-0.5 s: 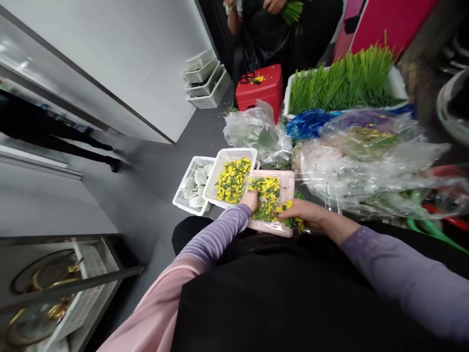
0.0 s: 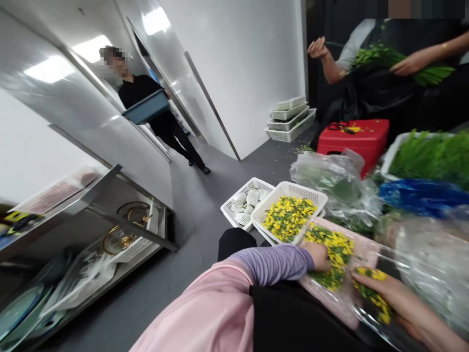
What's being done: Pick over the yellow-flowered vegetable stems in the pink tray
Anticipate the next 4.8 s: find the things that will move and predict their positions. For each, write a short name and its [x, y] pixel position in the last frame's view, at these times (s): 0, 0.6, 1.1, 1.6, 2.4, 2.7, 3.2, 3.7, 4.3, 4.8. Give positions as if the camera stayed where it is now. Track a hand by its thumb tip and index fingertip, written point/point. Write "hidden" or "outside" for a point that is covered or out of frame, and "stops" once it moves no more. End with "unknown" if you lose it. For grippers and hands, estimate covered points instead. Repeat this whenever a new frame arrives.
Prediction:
bunch of yellow-flowered stems: [372, 289] [361, 283] [385, 275] [381, 282] [362, 274] [355, 282] [318, 221] hidden hidden hidden
left hand: [330, 269]/[325, 260] [345, 280]/[342, 283] [333, 248]/[325, 243] [334, 252]/[329, 254] [346, 269]/[342, 275] [336, 285]/[333, 290] [322, 272]/[325, 277] [318, 263]/[319, 265] [329, 244]/[328, 247] [340, 276]/[338, 280]
right hand: [350, 271]/[346, 269] [352, 288]/[347, 282] [368, 256]/[366, 252] [362, 263]/[360, 256] [354, 278]/[347, 271] [350, 291]/[343, 282] [312, 209]/[313, 208] [321, 198]/[321, 198] [370, 252]/[369, 250] [342, 263]/[348, 272]

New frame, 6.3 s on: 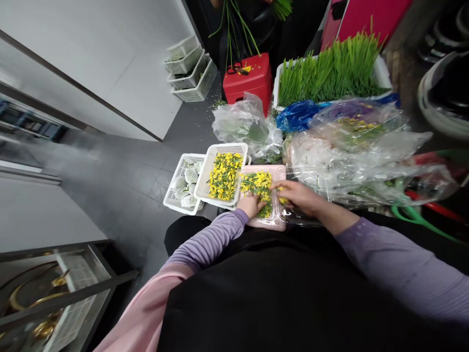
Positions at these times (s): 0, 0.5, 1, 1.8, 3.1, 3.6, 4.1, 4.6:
bunch of yellow-flowered stems: [283, 198] [295, 189] [294, 190] [280, 194] [291, 198] [279, 194] [277, 195] [275, 203]
left hand: [265, 201]/[261, 199] [267, 195]/[269, 190] [271, 196]/[268, 195] [271, 205]/[271, 206] [260, 196]/[260, 190] [270, 196]/[265, 197] [266, 200]/[267, 196] [263, 205]/[262, 206]
right hand: [276, 196]/[274, 194] [284, 180]/[285, 179] [282, 182]/[283, 181] [270, 198]/[274, 198] [279, 184]/[281, 186] [268, 198]/[268, 193] [269, 201]/[268, 197] [272, 212]/[267, 207]

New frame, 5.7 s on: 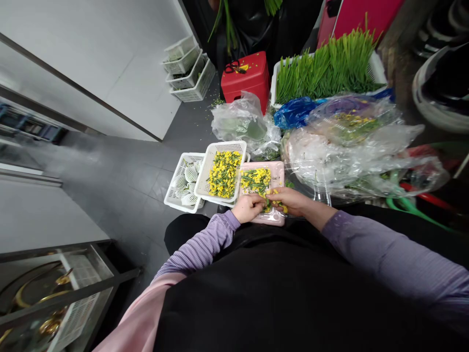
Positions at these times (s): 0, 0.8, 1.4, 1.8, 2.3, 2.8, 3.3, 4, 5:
bunch of yellow-flowered stems: [276, 201] [289, 189] [275, 192] [278, 187] [276, 188] [274, 186] [279, 196] [274, 203] [275, 205]
left hand: [265, 206]/[268, 208] [265, 191]/[261, 189] [271, 200]/[268, 197] [263, 194]/[262, 199] [262, 196]/[265, 196] [262, 195]/[267, 197] [262, 191]/[264, 191] [263, 203]/[263, 204] [260, 189]/[260, 187]
right hand: [263, 198]/[270, 199] [275, 174]/[283, 177] [263, 192]/[267, 190] [266, 186]/[268, 186] [264, 187]/[267, 187] [266, 186]/[266, 184] [269, 187]/[270, 188] [263, 205]/[268, 205] [263, 205]/[268, 205]

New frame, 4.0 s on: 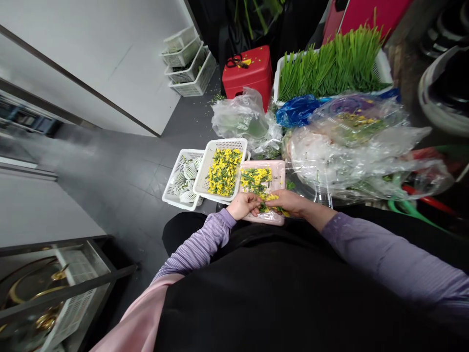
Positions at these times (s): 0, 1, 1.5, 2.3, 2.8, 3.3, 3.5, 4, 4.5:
bunch of yellow-flowered stems: [276, 203] [277, 205] [281, 197] [287, 192] [278, 196] [280, 199] [278, 204] [280, 200] [278, 196]
left hand: [264, 203]/[263, 204] [260, 188]/[261, 186] [265, 193]/[262, 193] [252, 195]/[253, 192] [267, 195]/[263, 195] [264, 194]/[261, 194] [263, 205]/[262, 207] [253, 188]/[251, 187] [268, 197]/[264, 198]
right hand: [264, 205]/[269, 205] [264, 205]/[269, 205] [269, 188]/[271, 189] [275, 179]/[279, 182] [266, 195]/[266, 191] [267, 198]/[265, 196] [269, 209]/[267, 207] [268, 200]/[267, 198] [266, 195]/[267, 193]

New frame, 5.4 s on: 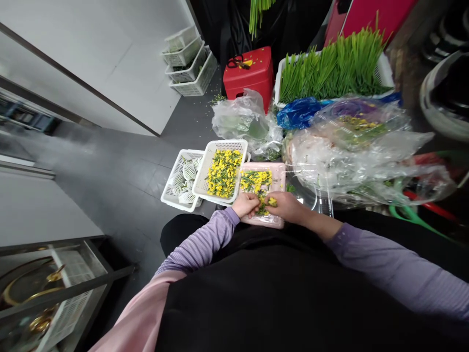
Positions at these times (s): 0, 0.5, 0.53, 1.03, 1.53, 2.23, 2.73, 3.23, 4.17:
bunch of yellow-flowered stems: [270, 202] [285, 197] [285, 197] [283, 198] [283, 200] [270, 202] [274, 206] [281, 204] [281, 201]
left hand: [259, 200]/[259, 207] [251, 185]/[251, 183] [252, 185]/[251, 184] [274, 200]/[270, 202] [265, 197]/[265, 198] [262, 201]/[261, 200] [255, 194]/[254, 197] [259, 192]/[258, 190] [256, 180]/[254, 174]
right hand: [268, 206]/[268, 206] [270, 191]/[274, 191] [270, 192]/[273, 191] [270, 190]/[276, 190] [270, 190]/[273, 193] [266, 208]/[267, 207] [266, 209]/[266, 209] [267, 197]/[270, 196] [269, 194]/[268, 194]

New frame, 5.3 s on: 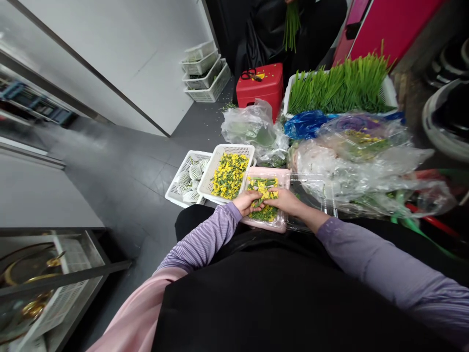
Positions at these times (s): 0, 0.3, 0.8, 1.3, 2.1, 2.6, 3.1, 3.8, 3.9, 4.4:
bunch of yellow-flowered stems: [272, 195] [283, 195] [280, 200] [278, 195] [277, 192] [279, 195] [281, 198] [277, 193] stops
left hand: [264, 194]/[262, 196] [258, 194]/[257, 195] [264, 201]/[266, 205] [263, 195]/[265, 199] [265, 187]/[263, 195] [272, 207]/[268, 206] [267, 196]/[272, 201] [267, 192]/[267, 199] stops
right hand: [265, 202]/[266, 193] [276, 189]/[279, 192] [273, 193]/[277, 196] [272, 191]/[274, 195] [271, 184]/[273, 188] unknown

